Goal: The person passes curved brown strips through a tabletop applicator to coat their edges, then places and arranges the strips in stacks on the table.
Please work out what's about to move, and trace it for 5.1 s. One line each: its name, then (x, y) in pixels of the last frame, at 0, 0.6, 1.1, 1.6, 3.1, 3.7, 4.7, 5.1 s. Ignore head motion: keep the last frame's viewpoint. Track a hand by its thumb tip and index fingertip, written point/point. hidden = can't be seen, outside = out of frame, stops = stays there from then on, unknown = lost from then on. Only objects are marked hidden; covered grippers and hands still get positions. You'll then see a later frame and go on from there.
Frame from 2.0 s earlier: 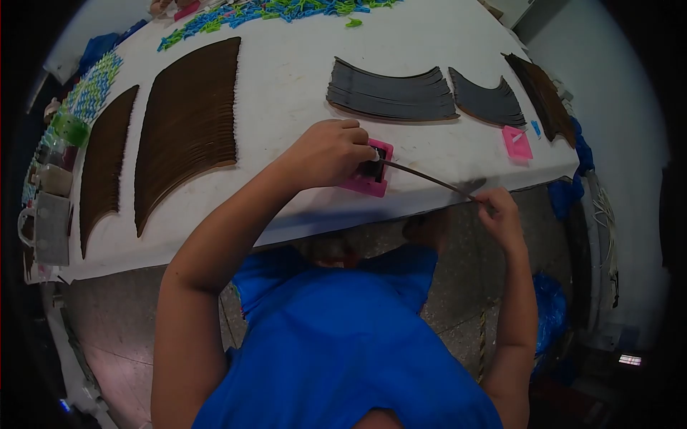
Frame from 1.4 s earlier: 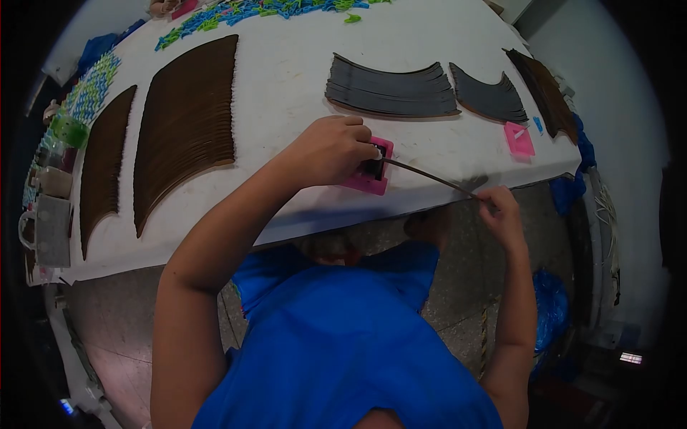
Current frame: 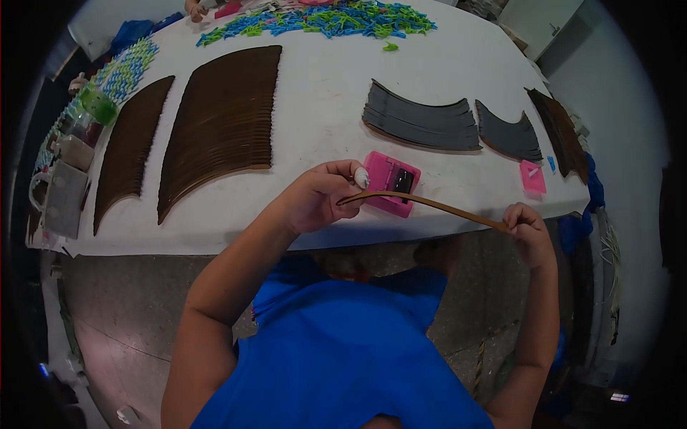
curved brown strip: (425, 201) (338, 186) (267, 189) (233, 192) (211, 189) stops
left hand: (353, 191)/(358, 179) (242, 221)/(243, 214) (190, 232)/(191, 227) (194, 224)/(194, 212) (201, 224)/(193, 214) (201, 221)/(188, 211) (195, 231)/(178, 227) (197, 232)/(183, 230)
right hand: (514, 231)/(513, 227) (442, 236)/(438, 210) (353, 206)/(355, 193) (290, 201)/(290, 193) (258, 217)/(259, 188) (259, 212)/(260, 181) (280, 210)/(273, 202) (361, 262)/(357, 255)

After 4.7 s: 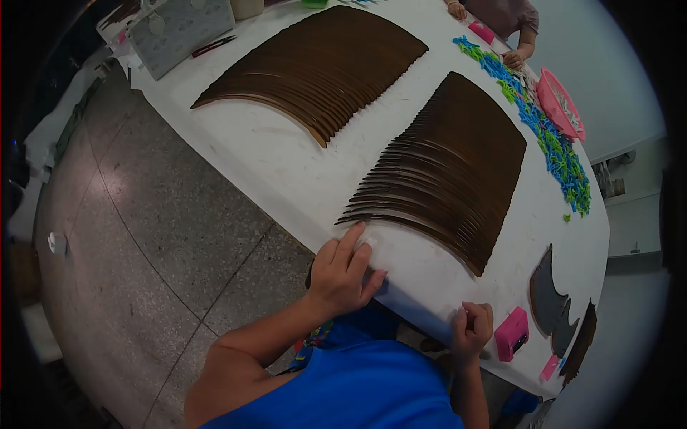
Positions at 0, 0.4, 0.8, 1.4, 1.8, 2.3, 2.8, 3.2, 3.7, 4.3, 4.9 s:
left hand: (383, 270)/(366, 247) (380, 269)/(363, 251) (379, 272)/(363, 248) (374, 266)/(367, 253) (470, 330)/(486, 330) (506, 331)/(517, 327) (501, 325)/(508, 321) (500, 323)/(507, 317) stops
right hand: (461, 311)/(466, 304) (447, 363)/(450, 357) (449, 382)/(451, 382) (433, 409)/(433, 404) (443, 382)/(445, 378) (436, 384)/(437, 382) (434, 381)/(427, 386) (442, 386)/(437, 391) (441, 382)/(435, 388) (438, 391)/(436, 388) (430, 388)/(433, 385)

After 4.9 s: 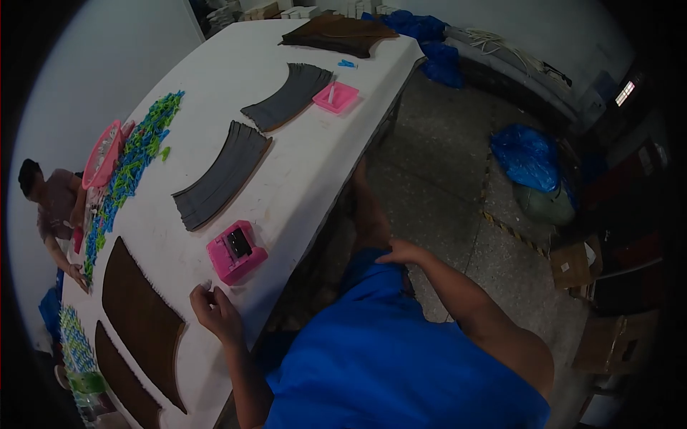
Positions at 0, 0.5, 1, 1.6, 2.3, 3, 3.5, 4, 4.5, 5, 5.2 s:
left hand: (214, 290)/(207, 286) (225, 285)/(207, 278) (243, 281)/(207, 266) (242, 279)/(208, 264) (243, 279)/(211, 265) (244, 283)/(206, 263) stops
right hand: (376, 260)/(383, 244) (368, 186)/(370, 183) (273, 162)/(278, 149) (275, 163)/(277, 152) (273, 167)/(273, 158) (385, 251)/(379, 257) (364, 238)/(361, 247) (373, 202)/(374, 209) (342, 195)/(345, 201) (358, 194)/(363, 200) (373, 202)/(379, 206)

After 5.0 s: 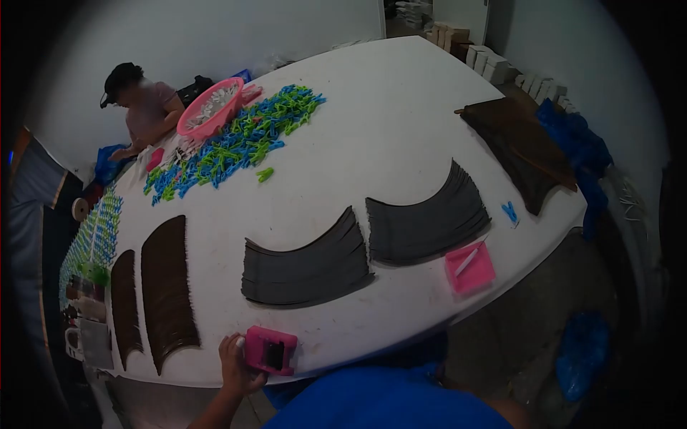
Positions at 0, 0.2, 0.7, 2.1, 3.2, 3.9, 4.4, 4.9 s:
pink roller applicator: (270, 351) (270, 350) (270, 351) (287, 336) (289, 332) stops
green plastic clip: (265, 174) (265, 174) (265, 174) (251, 159) hidden hidden hidden hidden
left hand: (265, 369)/(242, 339) (263, 368)/(240, 338) (269, 369)/(242, 327) (289, 356)/(251, 315) (290, 355)/(252, 320) (294, 355)/(255, 318) stops
right hand: (424, 318)/(425, 322) (431, 332)/(434, 335) (441, 335)/(446, 336) (255, 161)/(255, 148) (331, 301)/(322, 276) (328, 304)/(324, 269) stops

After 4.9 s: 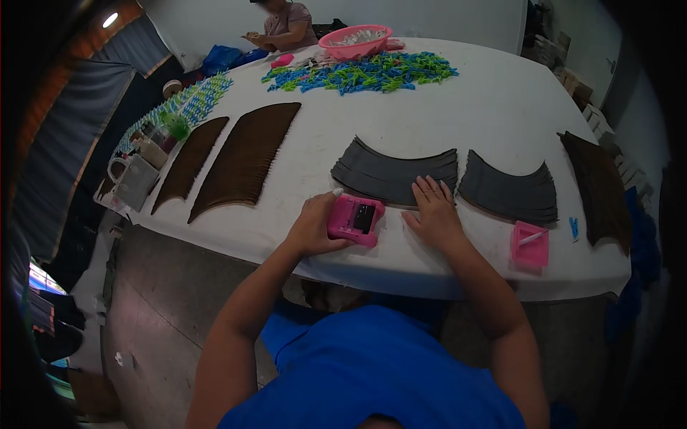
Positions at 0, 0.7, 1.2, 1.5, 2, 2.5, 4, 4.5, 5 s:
wide stack of curved gray-backed strips: (395, 178) (395, 178) (398, 178) (391, 176) (376, 170) (377, 173) (329, 176) stops
left hand: (349, 243)/(339, 191) (344, 237)/(332, 189) (374, 157)/(378, 147) (370, 160)/(370, 154) (354, 162)/(356, 154) (372, 163)/(377, 154) (343, 244)/(330, 190) (341, 245)/(328, 188) (342, 239)/(328, 188)

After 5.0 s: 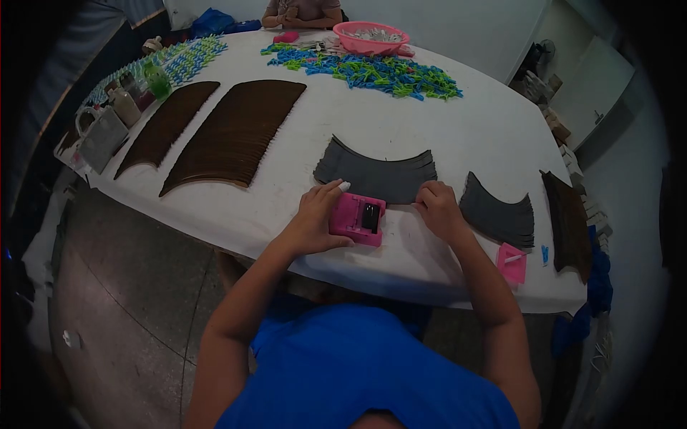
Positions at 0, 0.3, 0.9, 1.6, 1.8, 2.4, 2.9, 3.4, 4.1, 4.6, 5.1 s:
curved brown strip: (370, 202) (364, 185) (313, 168) (328, 143) (329, 143) (313, 155) (311, 196) (313, 200) (394, 218) (410, 217) (452, 186)
left hand: (350, 240)/(347, 185) (367, 203)/(366, 178) (350, 188)/(352, 185) (356, 195)/(354, 194) (357, 194)/(355, 193) (345, 193)/(348, 194) (345, 213)/(353, 209) (345, 216)/(356, 209) (355, 216)/(364, 212) (364, 216)/(373, 213) (391, 214)/(394, 207)
right hand: (417, 204)/(422, 200) (408, 190)/(415, 186) (392, 201)/(393, 196) (371, 211)/(371, 203) (370, 210)/(371, 203) (372, 209)/(370, 202) (393, 216)/(382, 211) (396, 216)/(385, 212) (473, 237)/(470, 233) (490, 229)/(487, 223) (526, 165)/(521, 158)

